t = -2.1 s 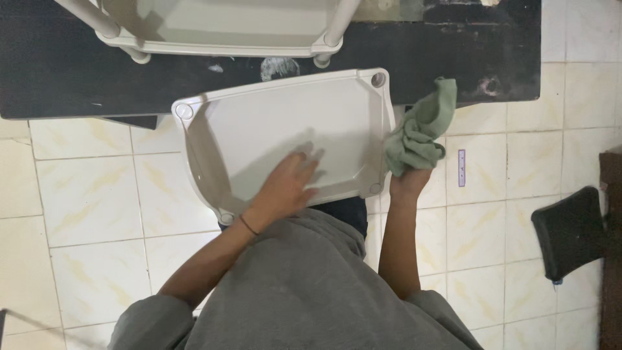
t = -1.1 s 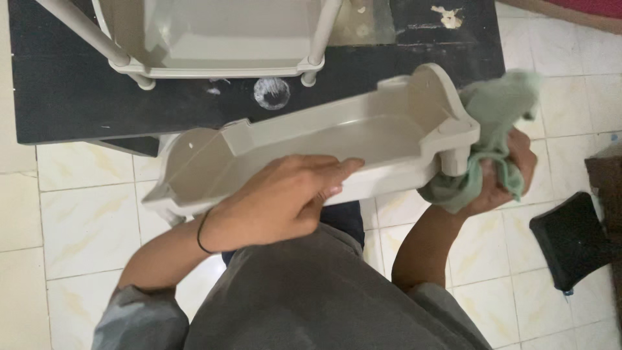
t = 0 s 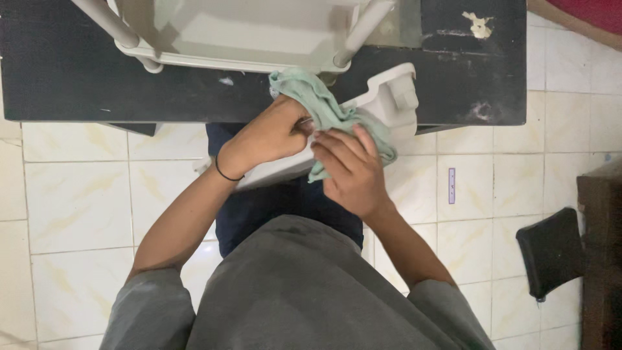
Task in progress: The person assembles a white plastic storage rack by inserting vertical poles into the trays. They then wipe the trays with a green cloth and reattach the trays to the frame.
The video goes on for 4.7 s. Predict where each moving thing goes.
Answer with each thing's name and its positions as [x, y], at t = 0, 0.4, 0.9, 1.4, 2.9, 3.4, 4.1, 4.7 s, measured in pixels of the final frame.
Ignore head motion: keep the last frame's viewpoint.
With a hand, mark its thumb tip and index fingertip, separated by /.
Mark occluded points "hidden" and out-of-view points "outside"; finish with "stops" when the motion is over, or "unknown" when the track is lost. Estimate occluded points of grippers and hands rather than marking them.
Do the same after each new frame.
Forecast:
white plastic rack tray: [311, 141] [312, 157] [304, 159] [282, 163] [327, 142] [316, 144] stops
green cloth: [330, 117] [392, 92] [307, 129] [290, 123] [274, 114] [324, 114] [331, 124] [273, 127]
left hand: [307, 131]/[324, 116] [284, 155]/[281, 152] [231, 170]/[229, 178] [197, 129]/[196, 161] [221, 101]/[234, 117] [212, 118]/[217, 119] [221, 126]/[213, 114] [211, 122]/[203, 108]
right hand: [330, 161]/[317, 140] [372, 149]/[365, 122] [327, 185]/[308, 157] [285, 185]/[275, 146] [280, 159]/[265, 131] [320, 150]/[310, 129] [326, 153]/[327, 135] [265, 168]/[262, 144]

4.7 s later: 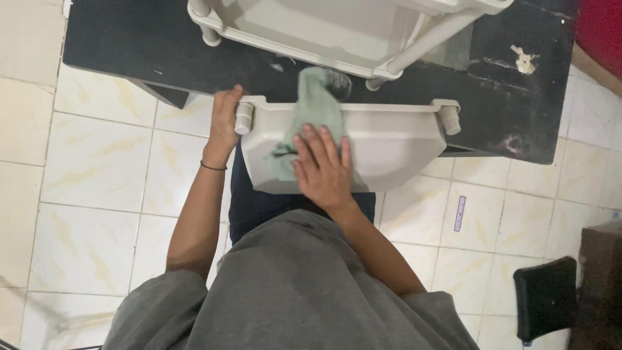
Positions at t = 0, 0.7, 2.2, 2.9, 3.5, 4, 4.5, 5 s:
white plastic rack tray: [345, 144] [349, 143] [342, 148] [309, 172] [313, 149] [309, 141] [302, 137] [316, 117]
green cloth: [313, 119] [306, 110] [300, 94] [309, 110] [252, 156] [249, 135] [309, 81] [313, 84]
left hand: [246, 102]/[242, 87] [255, 91]/[254, 76] [273, 65]/[269, 98] [266, 89]/[275, 99] [284, 50]/[297, 70] [293, 34]/[299, 43] [282, 30]/[280, 43] [200, 100]/[211, 103]
right hand: [295, 158]/[299, 133] [291, 138]/[302, 102] [284, 146]/[288, 112] [307, 143]/[304, 106] [248, 211]/[234, 186] [258, 184]/[237, 158] [297, 122]/[301, 83] [299, 123]/[307, 86]

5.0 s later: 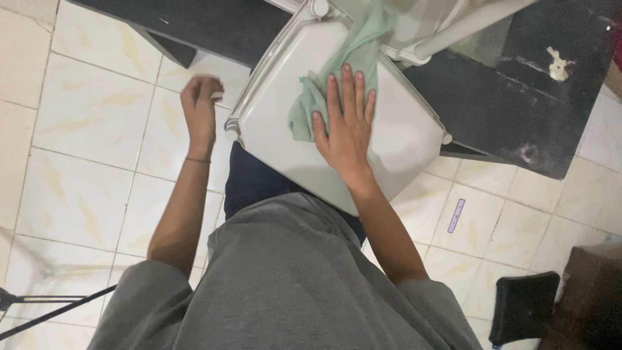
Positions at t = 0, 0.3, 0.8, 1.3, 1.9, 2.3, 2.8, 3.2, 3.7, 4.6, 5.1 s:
white plastic rack tray: [335, 112] [335, 112] [318, 114] [324, 111] [340, 110] [319, 115] [339, 139] [361, 148] [340, 138] [340, 136] [335, 135]
green cloth: [338, 76] [343, 69] [337, 53] [360, 45] [359, 43] [333, 60] [403, 87] [406, 128] [320, 110] [311, 100] [414, 103]
left hand: [215, 76]/[225, 81] [226, 131]/[259, 111] [230, 11]/[260, 37] [241, 28]/[273, 44] [261, 24]/[299, 35] [304, 18]/[330, 44] [399, 82]/[399, 93] [311, 113]/[285, 131] [285, 92]/[263, 105] [258, 68]/[270, 91] [265, 65]/[268, 88]
right hand: [317, 115]/[331, 77] [324, 99]/[343, 61] [318, 71]/[338, 26] [340, 66]/[368, 26] [335, 68]/[367, 19] [314, 91]/[322, 41] [361, 120]/[373, 103] [384, 141]/[404, 121] [285, 142]/[310, 107] [292, 134]/[302, 112] [411, 133]/[408, 109]

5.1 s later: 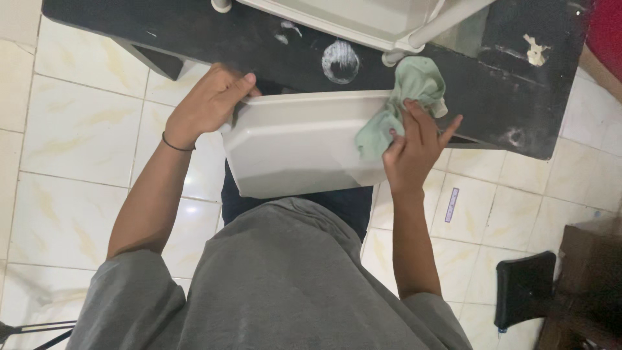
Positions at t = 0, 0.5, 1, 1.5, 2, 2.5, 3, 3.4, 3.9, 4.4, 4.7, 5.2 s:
white plastic rack tray: [328, 141] [329, 142] [322, 140] [332, 133] [327, 145] [324, 149] [320, 151] [311, 156] [312, 156] [311, 151] [308, 159] [309, 161]
green cloth: [403, 105] [317, 109] [353, 104] [254, 119] [265, 110] [292, 133] [286, 118] [293, 106] [307, 98] [277, 115] [318, 99] [333, 119]
left hand: [255, 76]/[258, 97] [243, 59]/[257, 90] [208, 75]/[234, 86] [259, 80]/[259, 51] [274, 74]/[272, 44] [258, 66]/[260, 53] [267, 73]/[262, 43] [262, 71]/[262, 49] [264, 69]/[263, 51] [264, 64]/[269, 64] [259, 65]/[264, 77] [251, 74]/[251, 92]
right hand: [401, 134]/[398, 111] [318, 138]/[310, 114] [341, 124]/[351, 101] [270, 156]/[258, 130] [268, 157]/[256, 124] [300, 167]/[282, 145] [312, 151]/[288, 139] [318, 145]/[294, 126] [319, 141]/[295, 121] [296, 162]/[275, 140] [333, 138]/[312, 118] [339, 149]/[322, 119]

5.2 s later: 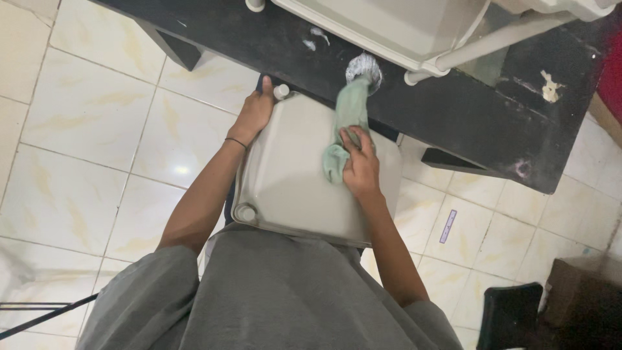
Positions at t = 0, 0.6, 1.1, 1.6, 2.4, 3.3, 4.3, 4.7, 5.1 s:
white plastic rack tray: [317, 167] [325, 166] [318, 153] [316, 149] [296, 154] [347, 138] [400, 102] [378, 58] [345, 124]
green cloth: [348, 128] [330, 145] [288, 131] [364, 143] [309, 130] [330, 94] [534, 134] [459, 84] [487, 121]
left hand: [269, 77]/[265, 94] [270, 90]/[267, 102] [282, 139]/[275, 114] [301, 207]/[305, 171] [222, 204]/[239, 173] [316, 49]/[340, 49] [377, 129]/[357, 105] [383, 80]/[340, 30] [201, 95]/[195, 66]
right hand: [351, 159]/[337, 128] [329, 174]/[326, 142] [283, 175]/[280, 145] [345, 169]/[355, 145] [304, 162]/[299, 131] [303, 168]/[302, 121] [410, 142]/[505, 102] [457, 78]/[494, 95] [477, 109]/[509, 122]

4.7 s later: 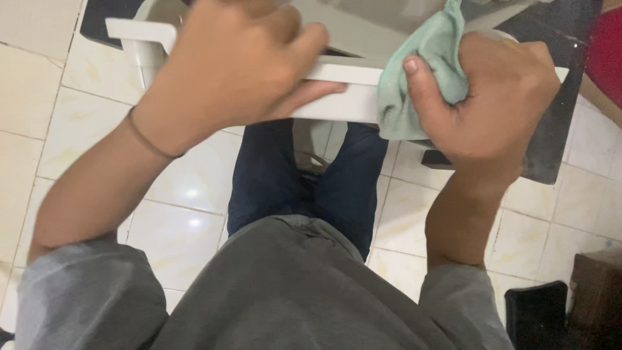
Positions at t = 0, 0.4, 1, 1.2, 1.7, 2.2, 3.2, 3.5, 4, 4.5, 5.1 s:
white plastic rack tray: [335, 68] [308, 130] [304, 146] [291, 137] [299, 142] [307, 143] [309, 138] [307, 132] [308, 124] [301, 132] [285, 131]
green cloth: [420, 83] [446, 113] [312, 84] [326, 99] [299, 86] [319, 81] [329, 93] [273, 150] [266, 93] [303, 79] [412, 105]
left hand: [339, 87]/[291, 47] [175, 117]/[173, 94] [265, 54]/[279, 30] [254, 32]/[261, 12] [294, 45]/[291, 45] [326, 36]/[318, 40] [306, 32]/[302, 43] [290, 42]/[290, 36] [280, 28]/[282, 17] [267, 32]/[274, 30] [197, 48]/[200, 57]
right hand: [417, 77]/[455, 89] [433, 103]/[467, 112] [283, 125]/[300, 77] [306, 132]/[330, 88] [281, 118]/[307, 69] [284, 113]/[334, 71] [304, 122]/[344, 89] [264, 188]/[266, 161] [246, 154]/[249, 110] [275, 121]/[289, 77] [427, 110]/[437, 98]

